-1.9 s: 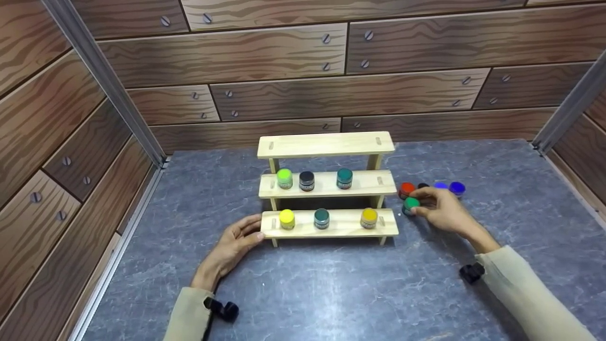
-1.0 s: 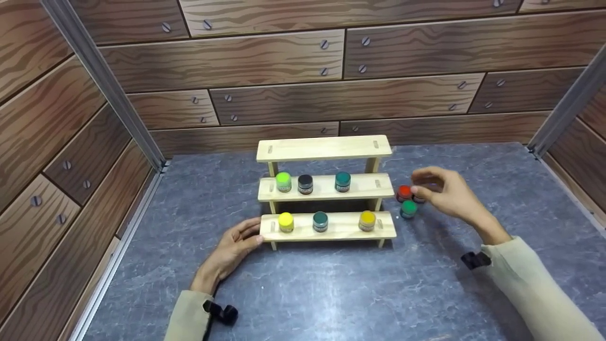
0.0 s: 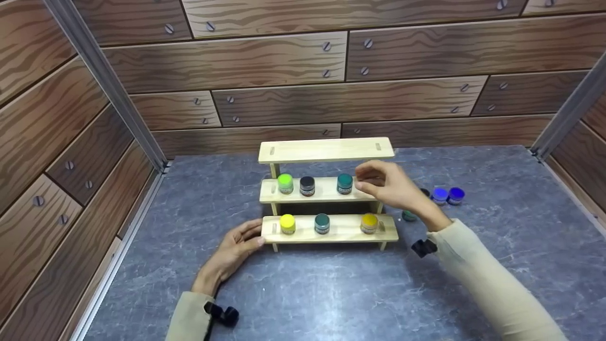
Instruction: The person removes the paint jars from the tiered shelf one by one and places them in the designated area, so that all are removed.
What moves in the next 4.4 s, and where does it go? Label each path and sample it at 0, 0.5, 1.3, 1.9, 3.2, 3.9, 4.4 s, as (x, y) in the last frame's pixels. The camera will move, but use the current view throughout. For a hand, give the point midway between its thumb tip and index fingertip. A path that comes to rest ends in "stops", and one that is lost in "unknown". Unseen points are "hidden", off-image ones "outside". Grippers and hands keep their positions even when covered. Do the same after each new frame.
teal-lidded paint jar: (345, 184) (344, 183) (358, 181) (384, 179) (425, 195) (428, 209) (426, 210)
right hand: (363, 184) (351, 185) (365, 183) (390, 182) (431, 195) (433, 209) (432, 211)

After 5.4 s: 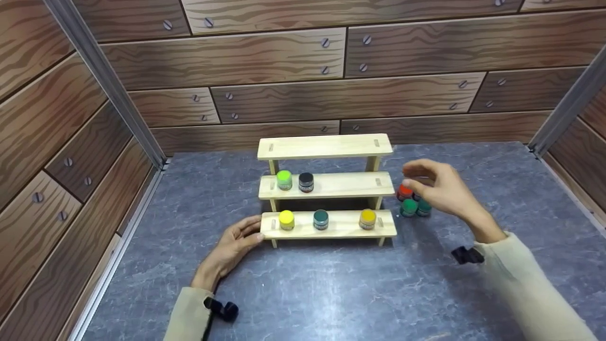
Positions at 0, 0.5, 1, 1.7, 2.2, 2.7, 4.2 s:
black-lidded paint jar: (306, 182) (306, 182) (306, 182) (306, 182) (308, 183) (328, 178) (407, 178)
right hand: (408, 181) (363, 184) (336, 187) (312, 184) (312, 187) (332, 182) (409, 181)

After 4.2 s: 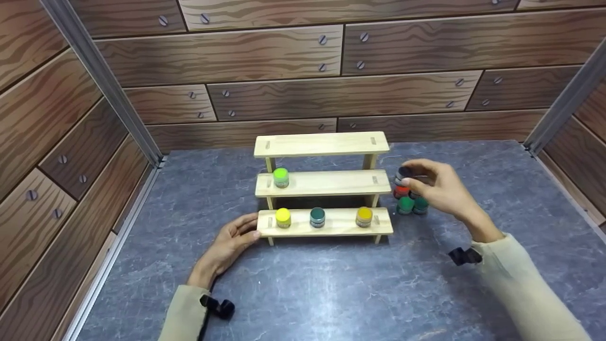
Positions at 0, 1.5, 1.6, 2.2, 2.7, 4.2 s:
black-lidded paint jar: (403, 176) (437, 204) stops
right hand: (406, 179) (441, 203) (441, 205) (441, 206) (439, 191) (303, 179)

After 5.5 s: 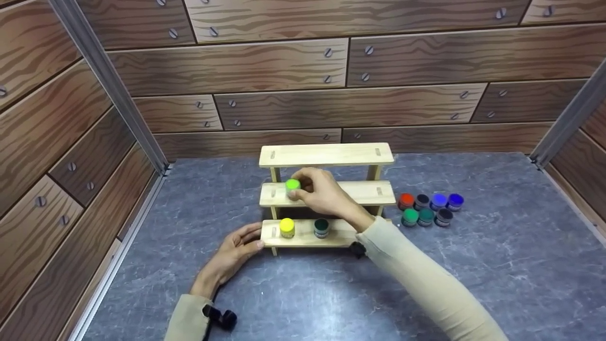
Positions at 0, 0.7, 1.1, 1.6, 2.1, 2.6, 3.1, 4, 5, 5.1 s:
lime green paint jar: (293, 189) (340, 180) (363, 181) (396, 182) (426, 188) (453, 197) (462, 206) (462, 217) stops
right hand: (299, 192) (345, 186) (368, 186) (400, 185) (429, 190) (456, 197) (465, 207) (465, 217) (460, 203) (455, 203)

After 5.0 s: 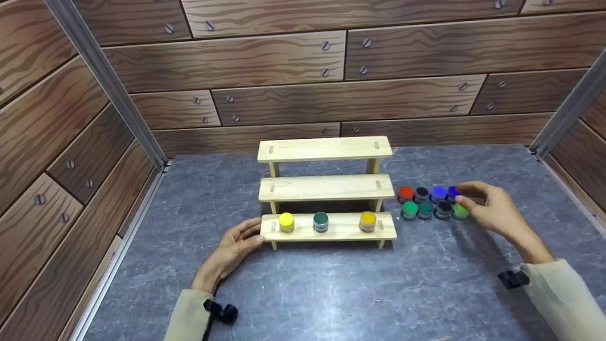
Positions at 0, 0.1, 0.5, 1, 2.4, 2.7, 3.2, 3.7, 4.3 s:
golden yellow paint jar: (367, 221) (367, 221) (367, 221) (367, 221) (370, 221) (379, 220) (395, 218) (408, 219) (412, 224)
right hand: (459, 196) (454, 195) (428, 198) (403, 210) (373, 223) (382, 221) (399, 219) (410, 221) (416, 224)

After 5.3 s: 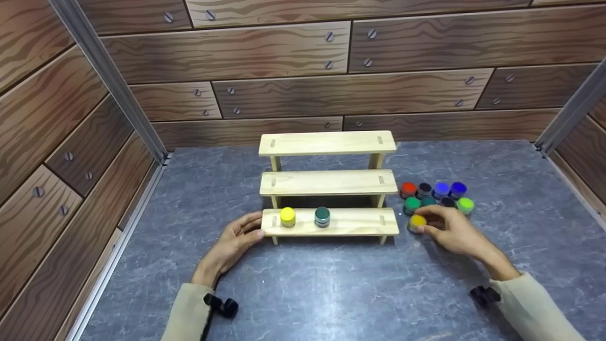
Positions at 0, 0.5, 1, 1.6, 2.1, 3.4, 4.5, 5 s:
dark green-lidded paint jar: (322, 217) (322, 217) (322, 217) (322, 217) (322, 217) (329, 213) (393, 210) (419, 211)
right hand: (421, 223) (421, 223) (422, 214) (393, 212) (358, 213) (335, 215) (397, 211) (421, 212)

